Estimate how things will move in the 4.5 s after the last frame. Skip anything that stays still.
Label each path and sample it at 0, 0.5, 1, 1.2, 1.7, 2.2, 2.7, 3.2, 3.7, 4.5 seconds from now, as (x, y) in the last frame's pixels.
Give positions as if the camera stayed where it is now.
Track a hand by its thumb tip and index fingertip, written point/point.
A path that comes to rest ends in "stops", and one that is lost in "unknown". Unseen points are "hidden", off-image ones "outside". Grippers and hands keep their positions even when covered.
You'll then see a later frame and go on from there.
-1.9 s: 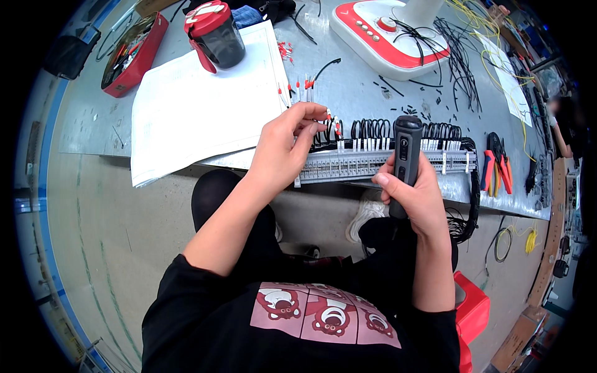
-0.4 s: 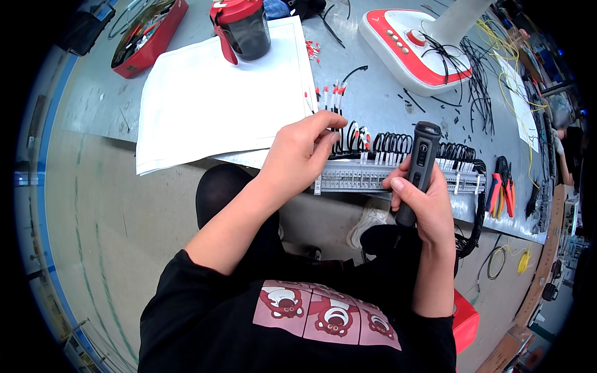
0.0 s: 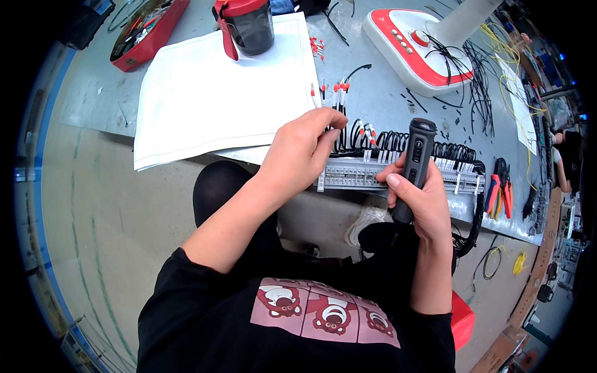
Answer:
black electric screwdriver: (414, 169) (414, 170) (415, 169) (413, 165) (406, 162) (403, 159) (396, 159) stops
black wire pair with red ferrules: (365, 131) (365, 131) (370, 147) (370, 153) (370, 160) (371, 160) (373, 164) stops
left hand: (332, 133)/(341, 122) (343, 135)/(350, 122) (352, 144)/(362, 132) (351, 148)/(360, 139) (353, 151)/(361, 145) (354, 154)/(363, 149) (355, 160)/(364, 155) (355, 162)/(362, 158) (354, 162)/(358, 158) (352, 159)/(357, 155)
right hand: (390, 175)/(398, 164) (388, 176)/(396, 164) (390, 175)/(397, 159) (389, 170)/(397, 156) (376, 175)/(390, 154) (374, 173)/(384, 150) (369, 177)/(384, 153) (371, 178)/(381, 158) stops

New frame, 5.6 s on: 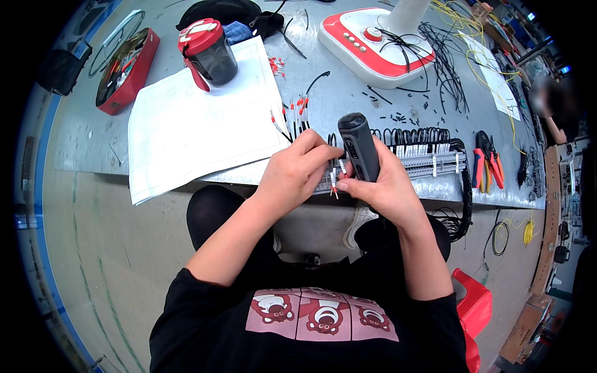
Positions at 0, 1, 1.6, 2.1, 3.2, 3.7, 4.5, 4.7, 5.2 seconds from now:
black electric screwdriver: (362, 156) (361, 153) (359, 155) (371, 150) (371, 149) (385, 150) (397, 150) (384, 150) (378, 151)
black wire pair with red ferrules: (339, 167) (335, 169) (339, 170) (348, 165) (346, 165) (358, 167) (368, 157) (363, 158) (350, 161)
left hand: (323, 163)/(335, 154) (326, 168)/(330, 160) (326, 165)/(332, 159) (333, 164)/(340, 156) (340, 171)/(336, 164) (351, 174)/(343, 162) (318, 148)/(313, 136) (300, 142)/(300, 133) (301, 140)/(303, 129)
right hand: (341, 185)/(346, 151) (344, 182)/(348, 149) (348, 183)/(355, 158) (357, 176)/(362, 156) (357, 177)/(359, 151) (366, 175)/(373, 153) (374, 171)/(385, 149) (364, 171)/(374, 151) (359, 176)/(362, 147)

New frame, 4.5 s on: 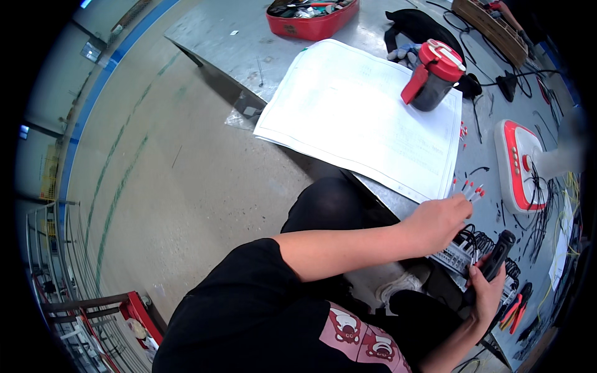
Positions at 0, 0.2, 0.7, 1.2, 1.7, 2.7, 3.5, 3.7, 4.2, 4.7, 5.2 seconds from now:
black electric screwdriver: (493, 262) (486, 256) (484, 255) (484, 255) (484, 255) (483, 256) (483, 255) (483, 255) (486, 258) (476, 258) (474, 261)
black wire pair with red ferrules: (475, 254) (474, 253) (472, 252) (474, 253) (474, 253) (474, 256) (473, 256) (473, 256) (476, 237) stops
black wire pair with red ferrules: hidden hidden hidden hidden hidden (447, 256) (443, 263) (443, 262) (442, 248) (452, 246) (457, 248)
left hand: (457, 226)/(461, 214) (448, 211)/(453, 204) (452, 210)/(457, 203) (451, 213)/(455, 207) (447, 222)/(449, 216) (445, 243)/(453, 247) (431, 248)/(451, 256) (431, 246)/(450, 254) (429, 233)/(449, 244) (436, 231)/(458, 241) (449, 241)/(459, 243)
right hand: (471, 266)/(485, 255) (466, 262)/(478, 251) (465, 264)/(476, 244) (465, 264)/(476, 249) (465, 264)/(476, 249) (465, 267)/(476, 246) (463, 265)/(476, 247) (463, 265)/(475, 247) (465, 266)/(476, 248) (460, 256)/(465, 249) (455, 258)/(466, 249)

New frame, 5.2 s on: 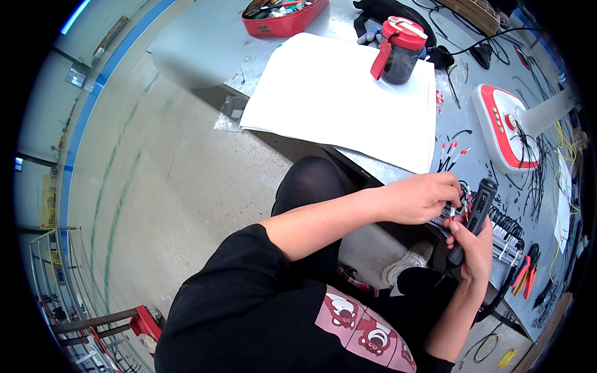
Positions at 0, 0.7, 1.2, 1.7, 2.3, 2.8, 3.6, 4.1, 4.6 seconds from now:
black electric screwdriver: (473, 222) (477, 214) (481, 219) (479, 215) (483, 218) (483, 219) (485, 220) (507, 234) (506, 249)
black wire pair with red ferrules: (452, 210) (459, 205) (446, 190) (452, 198) (460, 207) (464, 207) (455, 202) (448, 192) (447, 192)
left hand: (443, 203)/(454, 205) (461, 200)/(459, 199) (456, 182)/(454, 184) (460, 191)/(454, 195) (464, 198)/(459, 200) (465, 199)/(460, 200) (459, 192)/(458, 191) (459, 186)/(455, 186) (456, 187)/(454, 187)
right hand: (453, 221)/(463, 212) (451, 215)/(466, 204) (461, 211)/(470, 208) (458, 214)/(467, 209) (464, 216)/(474, 210) (463, 215)/(473, 209) (463, 217)/(473, 211) (499, 230)/(504, 215) (499, 240)/(524, 232)

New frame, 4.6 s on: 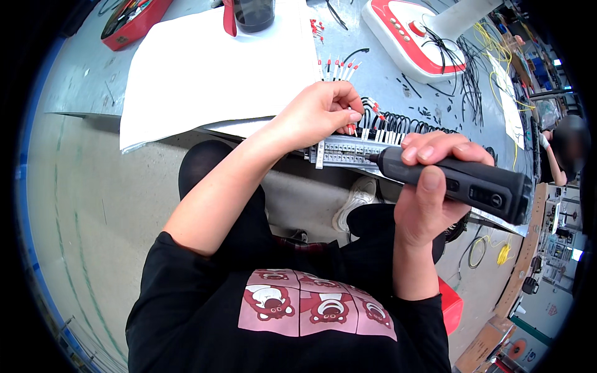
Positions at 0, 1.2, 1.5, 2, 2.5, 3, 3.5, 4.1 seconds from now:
black electric screwdriver: (448, 180) (437, 161) (436, 157) (434, 154) (432, 160) (437, 158) (436, 157) (436, 163)
right hand: (430, 171)/(470, 149) (386, 153)/(431, 127) (391, 150)/(433, 123) (439, 172)/(437, 119) (421, 175)/(431, 120) (423, 171)/(429, 121) (419, 151)/(455, 108) (422, 159)/(457, 132)

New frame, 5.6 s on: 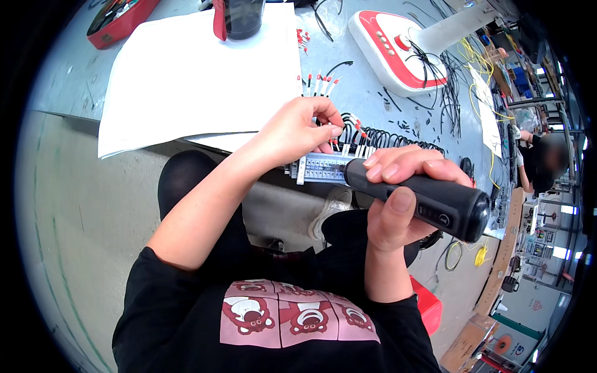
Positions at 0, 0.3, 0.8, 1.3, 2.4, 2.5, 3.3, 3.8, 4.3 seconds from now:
black electric screwdriver: (416, 194) (407, 196) (401, 200) (402, 188) (455, 209) (460, 210) (410, 210) (407, 194) (464, 229)
left hand: (341, 130)/(337, 130) (342, 131)/(338, 130) (340, 134)/(340, 132) (339, 132)/(338, 132) (336, 127)/(333, 126) (335, 127)/(332, 126) (340, 131)/(336, 132) (341, 131)/(339, 130) (330, 122)/(327, 124)
right hand: (393, 197)/(441, 165) (375, 194)/(428, 166) (374, 201)/(418, 164) (350, 191)/(406, 152) (457, 230)/(485, 188) (466, 234)/(491, 190) (371, 216)/(432, 184) (370, 184)/(424, 162) (467, 248)/(499, 217)

